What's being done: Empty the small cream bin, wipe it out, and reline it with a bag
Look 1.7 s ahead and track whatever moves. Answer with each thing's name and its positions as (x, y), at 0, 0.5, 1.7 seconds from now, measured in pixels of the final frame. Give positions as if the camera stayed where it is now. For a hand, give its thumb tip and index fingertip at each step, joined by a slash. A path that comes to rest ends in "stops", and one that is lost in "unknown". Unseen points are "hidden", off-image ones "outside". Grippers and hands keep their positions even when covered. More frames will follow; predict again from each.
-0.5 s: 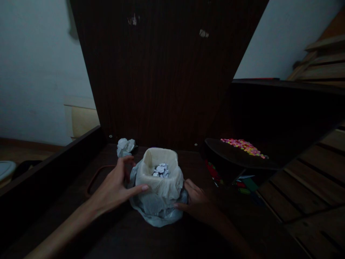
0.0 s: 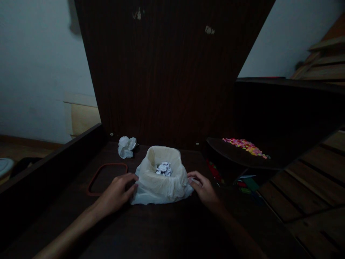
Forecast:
left hand: (139, 185)/(139, 188) (147, 183)/(148, 175) (144, 196)/(143, 202)
right hand: (187, 181)/(186, 179) (187, 167)/(182, 161) (188, 169)/(185, 164)

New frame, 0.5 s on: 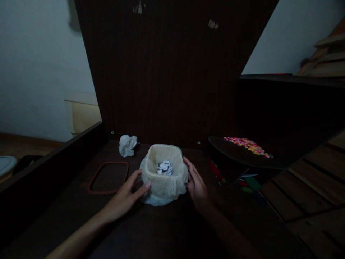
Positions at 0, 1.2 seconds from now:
left hand: (148, 182)/(149, 174) (144, 196)/(143, 202)

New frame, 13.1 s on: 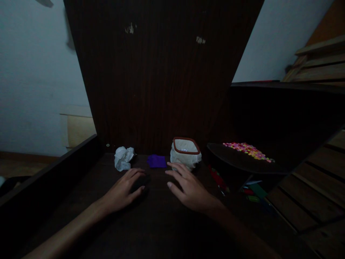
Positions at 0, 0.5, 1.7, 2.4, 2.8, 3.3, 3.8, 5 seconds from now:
left hand: (144, 187)/(147, 178) (149, 203)/(154, 185) stops
right hand: (169, 183)/(164, 173) (159, 203)/(157, 186) (161, 205)/(158, 188) (161, 205)/(158, 188) (161, 205)/(158, 188) (161, 205)/(158, 188) (161, 205)/(158, 188) (184, 160)/(184, 148)

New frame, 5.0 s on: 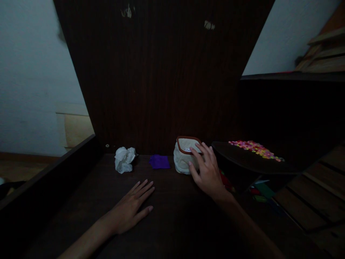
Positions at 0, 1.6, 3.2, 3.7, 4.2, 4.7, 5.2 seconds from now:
small cream bin: (186, 153) (153, 199) hidden hidden (157, 196) stops
white plastic bin bag: (183, 159) (145, 213) hidden hidden (158, 203) stops
brown bin rim ring: (190, 145) (156, 185) (154, 178) (172, 160) (204, 191) (197, 195) (198, 192)
left hand: (151, 209)/(157, 189) (150, 231)/(147, 176) unknown
right hand: (190, 162)/(189, 149) (150, 208)/(148, 208) (145, 194)/(140, 192) (172, 160)/(167, 161) (202, 190)/(198, 188) (193, 221)/(188, 218) (197, 222)/(188, 216)

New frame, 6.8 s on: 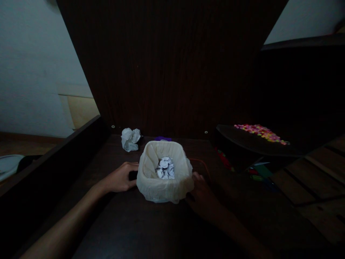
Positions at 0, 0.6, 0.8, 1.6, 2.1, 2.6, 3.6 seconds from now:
white plastic bin bag: (165, 174) (162, 173) (160, 174) (158, 165) (160, 158) (167, 145) (166, 152)
left hand: (144, 181)/(149, 180) (144, 180)/(136, 192) (144, 183)/(135, 196) (135, 171)/(130, 172) (139, 157)/(136, 148) (164, 115)/(158, 122) (158, 124)/(154, 146)
right hand: (185, 192)/(178, 188) (185, 190)/(179, 190) (187, 185)/(184, 189) (204, 173)/(196, 168) (201, 164)/(196, 152) (187, 129)/(180, 135) (178, 138)/(192, 163)

